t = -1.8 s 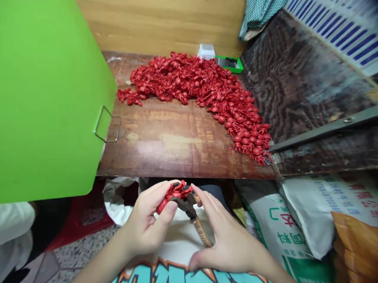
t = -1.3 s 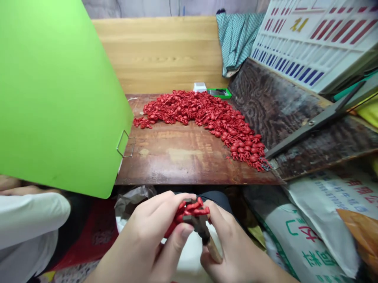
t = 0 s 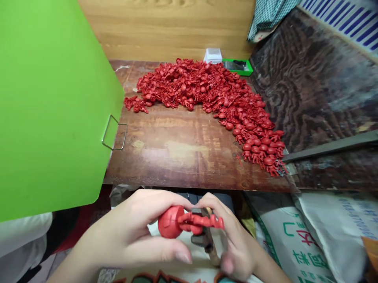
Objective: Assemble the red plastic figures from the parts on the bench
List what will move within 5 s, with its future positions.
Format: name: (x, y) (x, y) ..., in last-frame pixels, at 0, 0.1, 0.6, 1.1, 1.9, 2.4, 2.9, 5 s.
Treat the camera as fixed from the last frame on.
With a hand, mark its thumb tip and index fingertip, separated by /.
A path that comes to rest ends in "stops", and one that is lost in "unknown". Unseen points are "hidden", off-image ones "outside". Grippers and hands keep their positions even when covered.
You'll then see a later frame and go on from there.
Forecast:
pliers with tan handles: (209, 242) (206, 233) (210, 227) (214, 211) (214, 217) (205, 197) (228, 162) (214, 135)
assembled red plastic figure: (186, 222) (185, 212) (188, 203) (190, 192) (199, 188) (182, 170) (167, 154) (184, 172)
left hand: (195, 258)/(196, 219) (191, 234)/(186, 219) (195, 216)/(176, 214) (199, 200)/(187, 204) (209, 195)/(187, 192) unknown
right hand: (223, 272)/(193, 218) (225, 268)/(192, 211) (204, 222)/(202, 207) (218, 247)/(196, 200) (216, 239)/(206, 215) (215, 213)/(199, 199) (222, 173)/(220, 168) (283, 148)/(278, 154)

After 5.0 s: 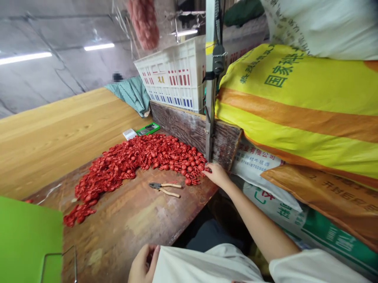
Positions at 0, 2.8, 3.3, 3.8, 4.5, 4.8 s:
assembled red plastic figure: (151, 253) hidden hidden (159, 276) (198, 174) hidden

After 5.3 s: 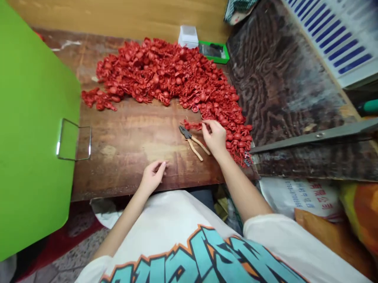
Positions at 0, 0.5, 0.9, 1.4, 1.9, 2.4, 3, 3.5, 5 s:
red plastic figure half: (198, 126) (172, 165) (159, 157) (162, 153) (163, 153) (161, 154) (161, 155) (158, 153) (156, 153)
left hand: (167, 162)/(169, 162) (181, 169)/(180, 163) (157, 145)/(161, 150) (137, 139)/(162, 139) (131, 137)/(161, 139) (133, 140)/(159, 138) (134, 140)/(158, 138) (152, 143)/(158, 141) (157, 142)/(157, 141)
right hand: (202, 124)/(199, 123) (180, 165)/(176, 164) (184, 169)/(179, 164) (187, 198)/(172, 187) (197, 134)/(190, 122) (196, 121)/(190, 111) (188, 118)/(187, 119) (153, 146)/(155, 143) (238, 148)/(232, 143)

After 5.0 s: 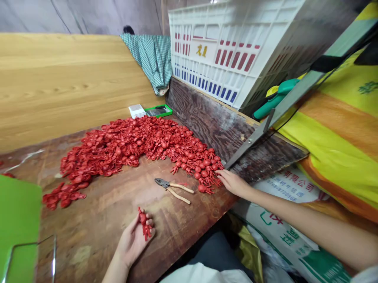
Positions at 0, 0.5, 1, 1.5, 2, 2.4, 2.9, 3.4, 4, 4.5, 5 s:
red plastic figure half: (146, 228) (146, 230) (127, 213) (124, 184) (125, 178) (134, 175) stops
red plastic figure half: (143, 221) (143, 224) (127, 206) (136, 176) (139, 170) (136, 172) (135, 172) (136, 172) (137, 174) stops
left hand: (143, 215)/(142, 213) (142, 218)/(143, 217) (122, 199)/(129, 190) (119, 176)/(124, 169) (123, 174)/(126, 170) (132, 172)/(134, 169) (133, 174)/(133, 170) stops
right hand: (220, 177)/(214, 174) (204, 195)/(198, 198) (134, 214)/(120, 206) (141, 171)/(135, 173) (137, 164)/(139, 165) (134, 171)/(135, 167) (134, 170)/(135, 168) (134, 171)/(135, 168) (135, 172)/(137, 170) stops

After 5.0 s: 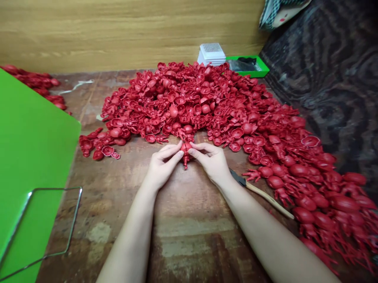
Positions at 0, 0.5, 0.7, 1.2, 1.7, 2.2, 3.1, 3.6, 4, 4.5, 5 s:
red plastic figure half: (184, 153) (189, 152) (188, 154) (202, 166) (193, 155) (203, 166) (208, 168) (190, 157) (195, 160) (195, 158) (196, 155)
red plastic figure half: (187, 152) (191, 152) (190, 154) (204, 166) (195, 153) (204, 163) (208, 165) (192, 156) (197, 159) (197, 158) (197, 154)
left hand: (185, 153)/(185, 142) (192, 154)/(189, 143) (191, 155)/(191, 145) (190, 153)/(190, 141) (201, 161)/(197, 146) (206, 172)/(206, 163) (210, 172)/(210, 166) (190, 160)/(190, 153) (193, 163)/(193, 159) (193, 154)/(193, 152) (192, 152)/(191, 150)
right hand: (187, 151)/(188, 147) (190, 152)/(187, 141) (191, 150)/(184, 143) (213, 133)/(198, 159) (204, 143)/(203, 141) (227, 143)/(205, 157) (243, 145)/(209, 159) (193, 166)/(194, 162) (192, 165)/(204, 169) (187, 161)/(202, 167) (189, 159)/(193, 152)

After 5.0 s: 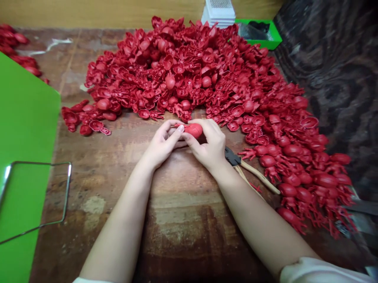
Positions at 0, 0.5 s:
left hand: (187, 128)/(185, 127) (177, 139)/(196, 118)

